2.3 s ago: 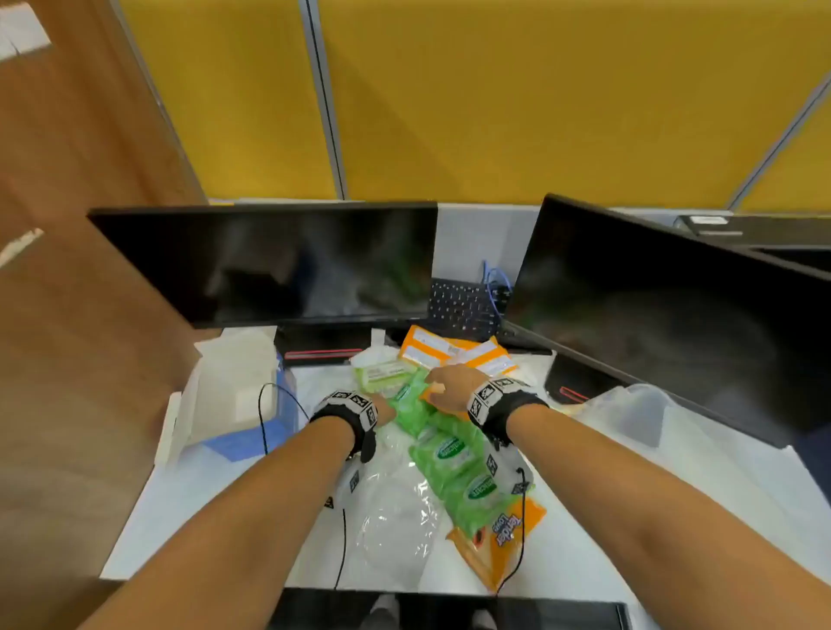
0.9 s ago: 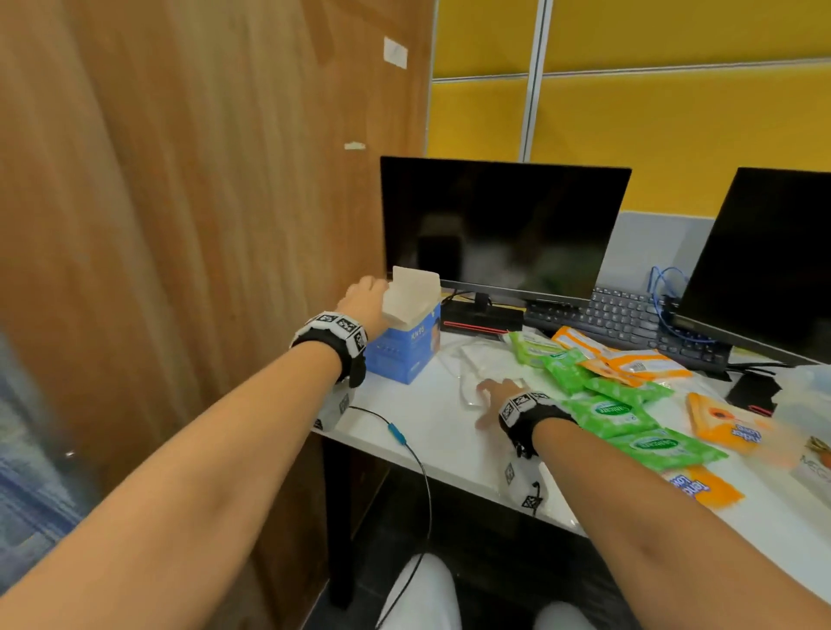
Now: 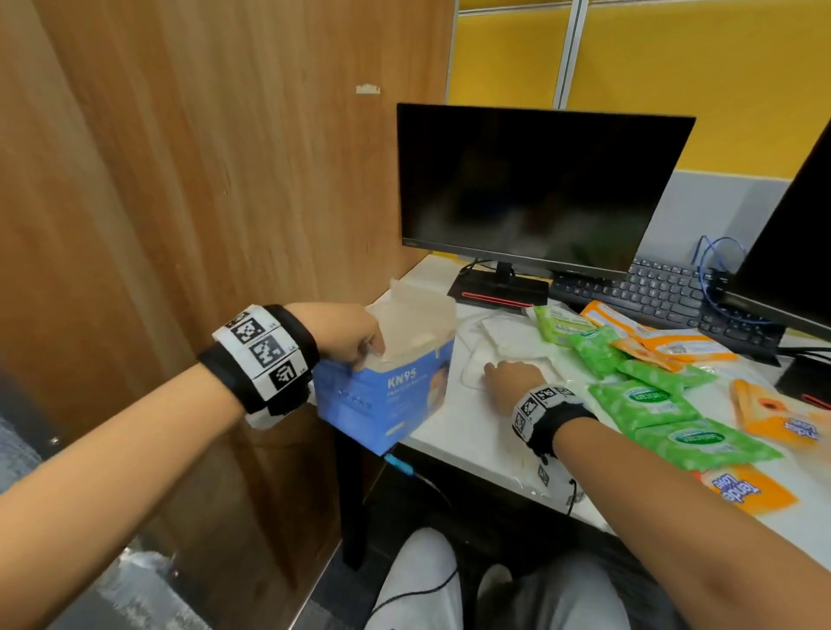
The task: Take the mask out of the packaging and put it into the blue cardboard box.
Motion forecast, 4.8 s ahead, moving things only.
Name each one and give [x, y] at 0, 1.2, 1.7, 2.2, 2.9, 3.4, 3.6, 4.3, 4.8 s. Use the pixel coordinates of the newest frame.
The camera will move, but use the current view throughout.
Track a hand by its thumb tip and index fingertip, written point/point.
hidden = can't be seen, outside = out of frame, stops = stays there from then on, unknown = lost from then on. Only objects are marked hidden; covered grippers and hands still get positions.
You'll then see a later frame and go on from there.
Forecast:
blue KN95 cardboard box: [387, 383] [447, 377] [469, 369] [480, 367] [479, 363] [490, 380] [490, 383] [479, 384] [499, 379]
wrapped white mask: [486, 364] [434, 322] hidden hidden hidden hidden hidden hidden hidden
wrapped white mask: [559, 461] [559, 461] [559, 461] [557, 452] [565, 403] [519, 286] [493, 313] hidden hidden
left hand: [356, 350]/[374, 352] [419, 292]/[415, 289] [428, 327]/[432, 308] [434, 323]/[449, 308] [434, 317]/[446, 310] [440, 318]/[464, 314] [443, 321]/[462, 317] [470, 309]/[476, 304] [459, 323]/[465, 300]
right hand: [502, 385]/[494, 370] [450, 310]/[447, 297] [526, 279]/[517, 292] [535, 424]/[555, 400] [574, 385]/[581, 362] [541, 256]/[546, 262] [500, 291]/[511, 286] [460, 348]/[454, 350] [583, 310]/[577, 315]

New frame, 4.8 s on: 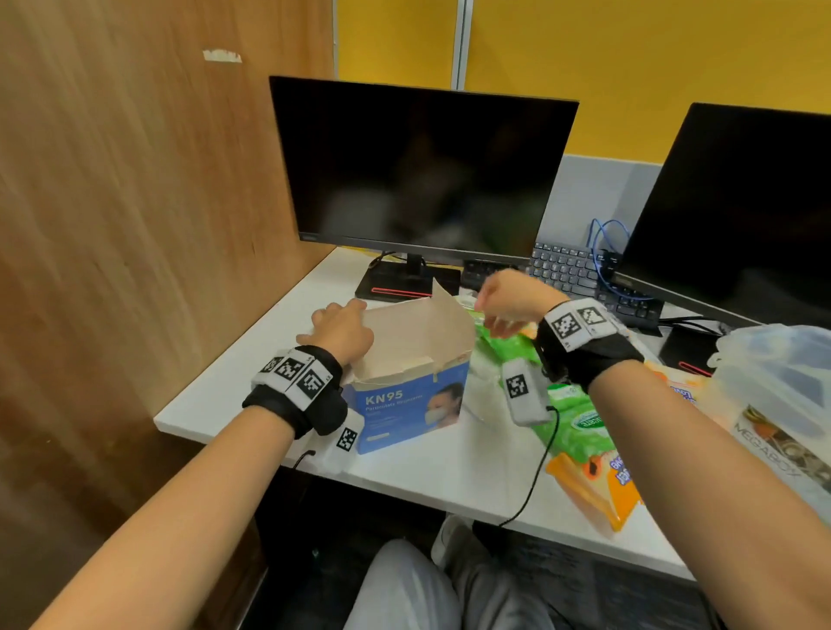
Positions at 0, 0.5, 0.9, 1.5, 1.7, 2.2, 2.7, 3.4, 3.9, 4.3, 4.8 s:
blue KN95 cardboard box: [409, 382] [411, 381] [411, 383] [419, 384] [419, 390] [402, 394] [410, 369] [416, 365] [420, 366] [427, 373] [433, 374]
wrapped white mask: [491, 403] [483, 423] [494, 357] [472, 254] [423, 289] hidden hidden hidden hidden hidden hidden
wrapped white mask: hidden hidden hidden hidden hidden hidden hidden hidden [496, 362] [492, 377] [539, 236]
left hand: [356, 329]/[363, 302] [363, 328]/[381, 299] [357, 325]/[380, 300] [359, 324]/[382, 303] [362, 324]/[379, 305] [390, 323]/[389, 305] [353, 324]/[375, 299] [366, 319]/[388, 296] [367, 322]/[389, 299] [380, 324]/[398, 300] [384, 314]/[405, 298]
right hand: [483, 306]/[478, 310] [484, 419]/[490, 412] [494, 332]/[494, 330] [498, 230]/[486, 224] [434, 273]/[449, 278] [377, 370]/[372, 375] [487, 328]/[478, 329] [468, 346]/[465, 345] [542, 271]/[534, 267] [499, 413]/[496, 361] [550, 255]/[544, 249]

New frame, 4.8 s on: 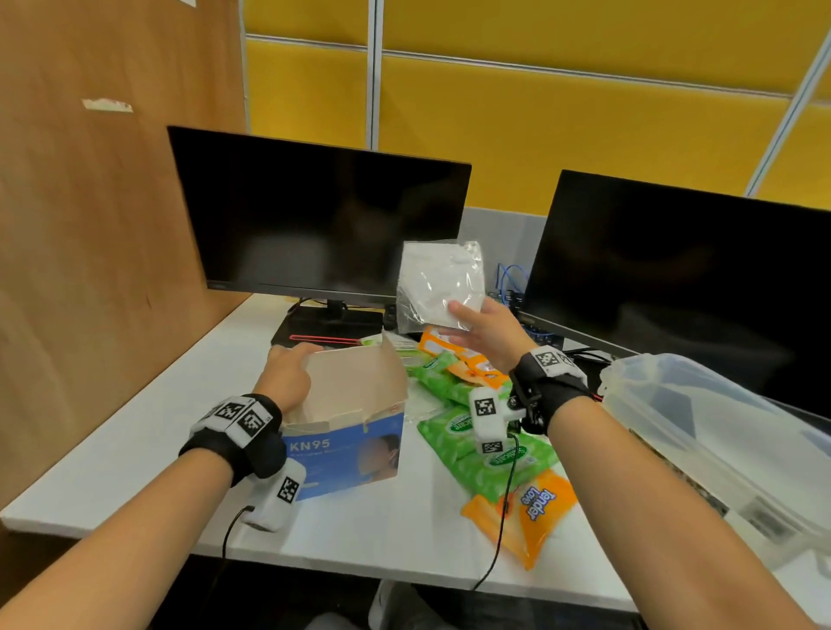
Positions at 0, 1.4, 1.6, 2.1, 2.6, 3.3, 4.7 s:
blue KN95 cardboard box: [343, 427] [323, 417] [323, 417] [323, 417] [323, 417] [323, 417] [306, 423]
wrapped white mask: [422, 403] [422, 403] [422, 403] [422, 403] [418, 382] [507, 288] hidden
left hand: [295, 367]/[318, 348] [265, 355]/[278, 332] [368, 327]/[378, 316] [445, 401]/[406, 383] [425, 380]/[414, 386] [450, 294]/[451, 294] [276, 383]/[277, 361]
right hand: [453, 303]/[448, 296] [293, 380]/[281, 377] [389, 329]/[374, 328] [513, 430]/[516, 399] [491, 425]/[518, 386] [531, 278]/[510, 291] [340, 346]/[349, 342]

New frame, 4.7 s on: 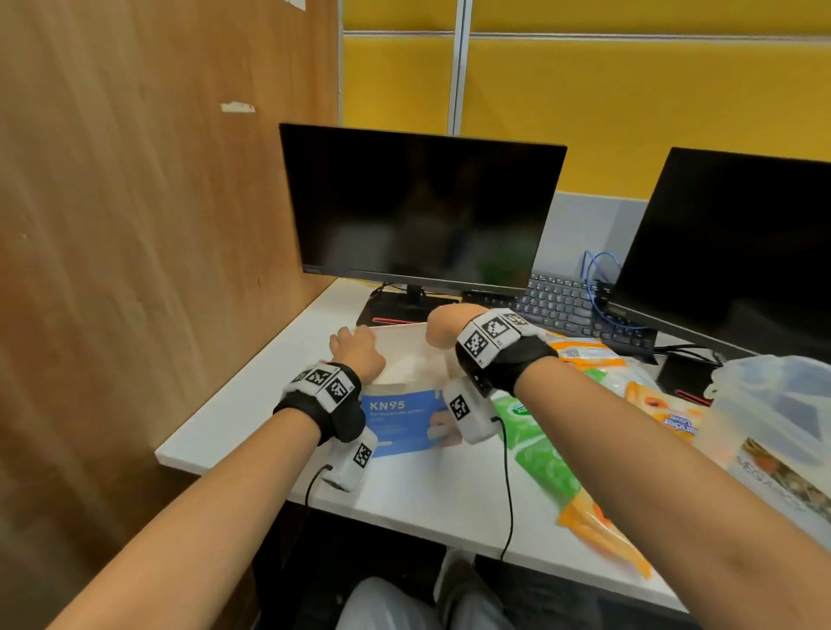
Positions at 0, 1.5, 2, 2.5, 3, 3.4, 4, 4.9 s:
blue KN95 cardboard box: [404, 396] [384, 364] [388, 367] [416, 384] [394, 391] [371, 376] [371, 369] [436, 385]
wrapped white mask: hidden [441, 341] [455, 311] [448, 295] hidden hidden hidden hidden
left hand: [370, 359]/[370, 339] [347, 342]/[341, 319] [357, 332]/[348, 318] [378, 343]/[381, 327] [386, 330]/[374, 326] [339, 331]/[337, 324] [338, 328]/[340, 319] [408, 338]/[407, 324]
right hand: [432, 327]/[438, 325] [433, 380]/[431, 340] [477, 305]/[481, 312] [460, 283]/[463, 276] [397, 351]/[400, 346] [392, 271]/[379, 271] [414, 348]/[422, 354] [529, 261]/[530, 259]

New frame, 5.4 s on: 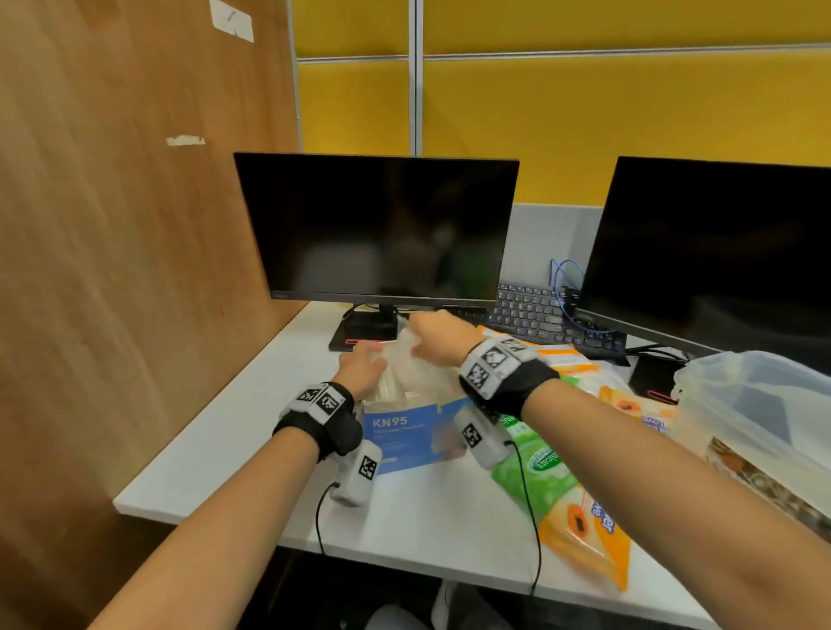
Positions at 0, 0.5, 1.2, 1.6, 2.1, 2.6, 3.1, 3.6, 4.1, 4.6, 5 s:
wrapped white mask: hidden hidden [590, 416] [590, 416] [580, 413] [578, 365] [563, 406] [546, 390] [571, 409] [556, 316] [385, 257]
wrapped white mask: hidden hidden hidden hidden hidden hidden hidden [586, 498] [584, 493] [591, 387] [489, 303]
orange Tender Love wipes pack: [588, 531] [588, 531] [588, 531] [588, 531] [588, 531] [588, 531] [609, 529] [640, 418] [632, 427] stops
green Sanicare wipes pack: [539, 470] [539, 470] [539, 470] [566, 461] [546, 458] [524, 460] stops
left hand: [382, 360]/[379, 348] [387, 355]/[394, 346] [575, 440]/[573, 422] [576, 489]/[588, 446] [564, 430]/[556, 418] [566, 379]/[555, 377] [564, 410]/[554, 426] [549, 395]/[538, 404] [564, 403]/[572, 423] [554, 329]/[561, 340] [396, 280]/[417, 286]
right hand: [415, 342]/[417, 333] [389, 372]/[383, 367] [615, 450]/[618, 440] [624, 441]/[626, 435] [590, 406]/[590, 413] [583, 371]/[582, 378] [585, 499]/[622, 503] [637, 419]/[633, 414] [594, 488]/[610, 488] [604, 357]/[613, 353] [517, 302]/[522, 301]

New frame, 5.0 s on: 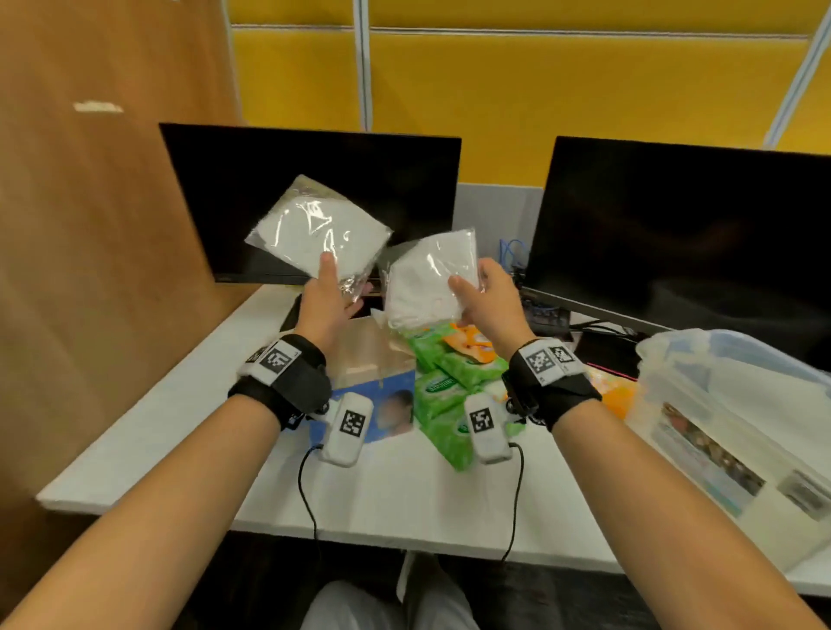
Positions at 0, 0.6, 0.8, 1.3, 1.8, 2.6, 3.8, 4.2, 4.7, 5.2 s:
blue KN95 cardboard box: [370, 387] [370, 387] [370, 387] [352, 400] [350, 397] [332, 368] stops
wrapped white mask: [319, 233] [298, 269] [316, 267] [361, 289] [364, 341] hidden hidden hidden hidden hidden
wrapped white mask: [428, 279] [347, 346] [342, 357] hidden hidden hidden hidden hidden hidden hidden
wrapped white mask: [540, 356] [540, 356] [540, 356] [540, 356] [540, 356] [540, 356] [540, 356] [518, 356] [497, 303] [474, 283]
left hand: [332, 256]/[356, 263] [304, 283]/[331, 288] [319, 283]/[342, 298] [341, 334]/[344, 323] [329, 337]/[334, 333] [330, 325]/[336, 312] [522, 361]/[492, 353] [515, 355]/[509, 354] [474, 298]/[475, 293] [465, 300]/[477, 287]
right hand: [455, 278]/[460, 276] [368, 331]/[369, 331] [339, 356]/[342, 357] [383, 294]/[378, 289] [373, 304]/[368, 306] [336, 341]/[325, 335] [529, 365]/[556, 358] [530, 363]/[538, 353] [515, 378]/[533, 360] [545, 379]/[543, 368]

